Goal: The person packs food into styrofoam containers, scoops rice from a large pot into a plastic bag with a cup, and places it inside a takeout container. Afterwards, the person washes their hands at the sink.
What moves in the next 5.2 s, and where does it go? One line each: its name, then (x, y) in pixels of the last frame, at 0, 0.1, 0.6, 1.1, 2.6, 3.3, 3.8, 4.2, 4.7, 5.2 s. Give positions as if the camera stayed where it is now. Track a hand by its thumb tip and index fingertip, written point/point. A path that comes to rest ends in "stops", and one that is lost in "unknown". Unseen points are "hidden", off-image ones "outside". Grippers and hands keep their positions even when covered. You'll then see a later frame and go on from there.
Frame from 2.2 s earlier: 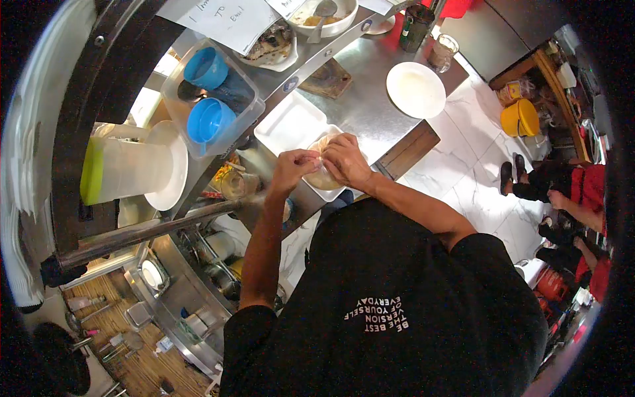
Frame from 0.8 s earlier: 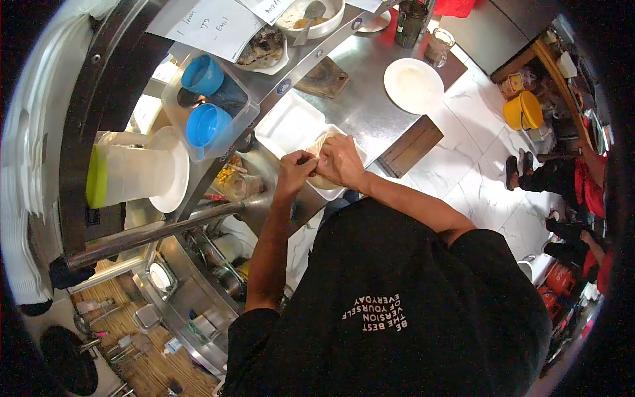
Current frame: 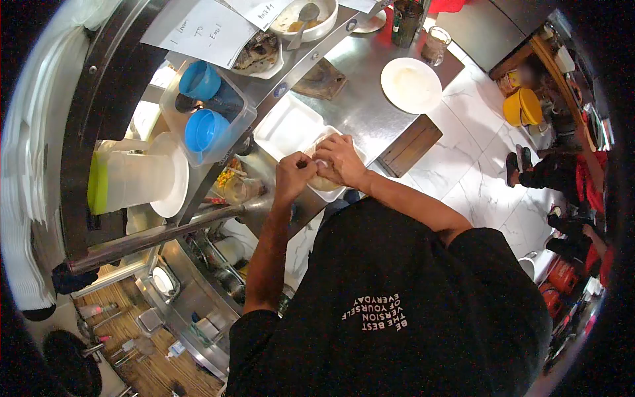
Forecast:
white styrofoam clamshell container: (305, 143) (305, 143) (305, 143) (305, 143) (305, 143) (305, 143) (309, 145) (328, 162) (329, 162) (317, 149)
left hand: (315, 165)/(310, 165) (315, 165)/(310, 165) (304, 163)/(303, 163) (311, 169)/(305, 169) (313, 163)/(313, 178) (280, 151)/(274, 154) (254, 141)/(270, 142) (304, 173)/(293, 174) (321, 179)/(330, 184) (311, 166)/(320, 168)
right hand: (319, 168)/(317, 160) (320, 168)/(318, 160) (323, 167)/(319, 162) (321, 168)/(319, 163) (324, 170)/(320, 164) (352, 153)/(351, 134) (363, 171)/(360, 173) (371, 155)/(361, 165) (345, 159)/(349, 156) (336, 142)/(349, 121)

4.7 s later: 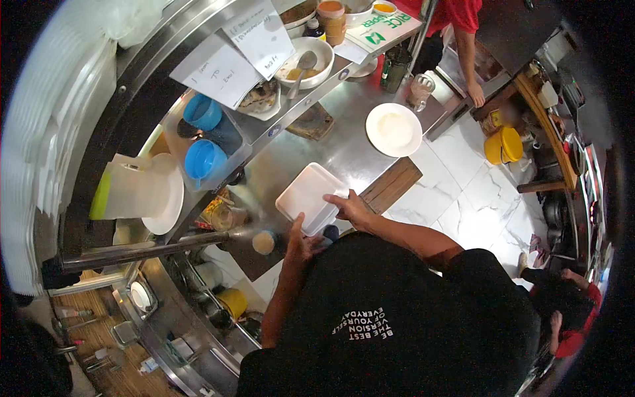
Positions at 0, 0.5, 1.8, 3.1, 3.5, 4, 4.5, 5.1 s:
white styrofoam clamshell container: (312, 198) (303, 185) (298, 195) (281, 149) (280, 146) (278, 144) (277, 137) (275, 129)
white handwritten order slip: (215, 72) (215, 72) (238, 128) (283, 126) (295, 110) (302, 83) (332, 89) (280, 104)
left hand: (304, 214)/(311, 219) (295, 201)/(303, 203) (303, 209)/(303, 202) (275, 155)/(275, 154) (267, 156)/(270, 154) (265, 153)/(267, 152) (261, 140)/(264, 141) (260, 130)/(260, 134)
right hand: (326, 197)/(331, 194) (319, 181)/(333, 162) (298, 151)/(277, 137) (286, 130)/(285, 131) (298, 116)/(301, 111) (302, 90)/(311, 80) (331, 96)/(346, 89) (284, 103)/(283, 103)

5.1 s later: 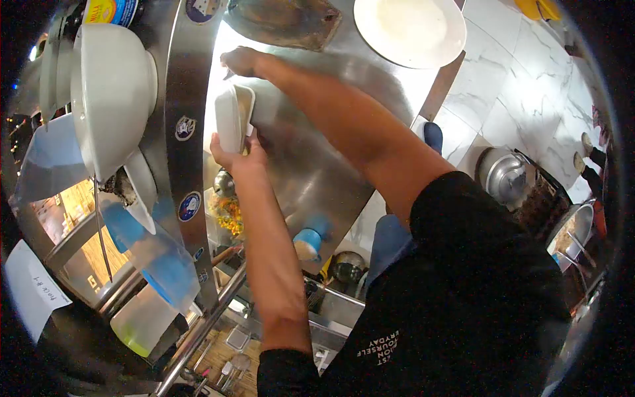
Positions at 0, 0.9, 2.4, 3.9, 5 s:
white styrofoam clamshell container: (229, 119) (233, 109) hidden (262, 303) hidden
left hand: (212, 137)/(222, 130) (205, 123)/(213, 118) (345, 199)/(335, 186) (481, 277)/(481, 267) (501, 300)/(499, 299)
right hand: (223, 68)/(224, 67) (333, 131)/(323, 124) (491, 139)/(492, 139) (498, 249)/(497, 244) (396, 288)/(394, 286)

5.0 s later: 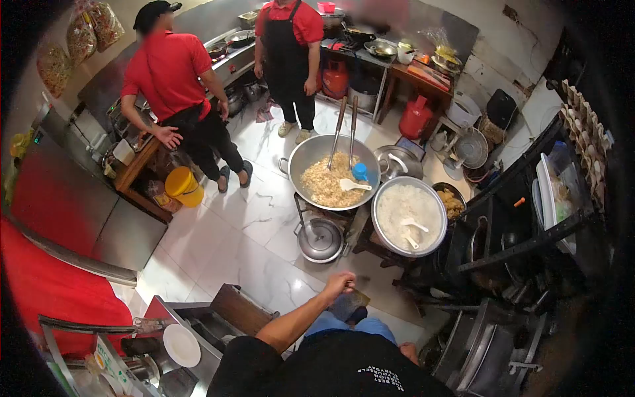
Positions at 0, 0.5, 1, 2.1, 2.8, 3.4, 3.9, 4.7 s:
white faucet handle: hidden hidden (531, 381) (515, 376) (513, 374) (511, 374) hidden hidden
left hand: (352, 276)/(355, 277) (397, 300)/(398, 300) (482, 360)/(478, 360) (520, 363)/(517, 365) (518, 372)/(516, 373) (521, 376)/(518, 374) (513, 366)/(505, 372) (510, 363)/(510, 365)
right hand: (400, 346)/(399, 347) (423, 332)/(420, 336) (467, 372)/(468, 367) (513, 371)/(513, 371) (509, 371)/(512, 371) (509, 376)/(509, 376) (514, 370)/(514, 365) (510, 362)/(508, 361)

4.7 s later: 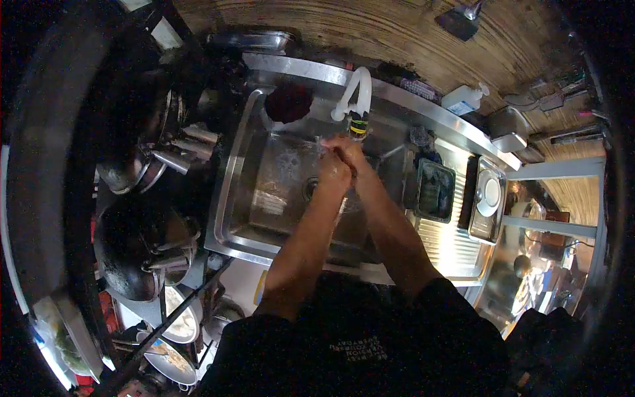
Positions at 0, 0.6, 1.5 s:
left hand: (333, 142)/(337, 139) (341, 153)/(344, 150) (299, 203)/(295, 198)
right hand: (328, 144)/(327, 142) (359, 117)/(360, 109) (330, 204)/(339, 186)

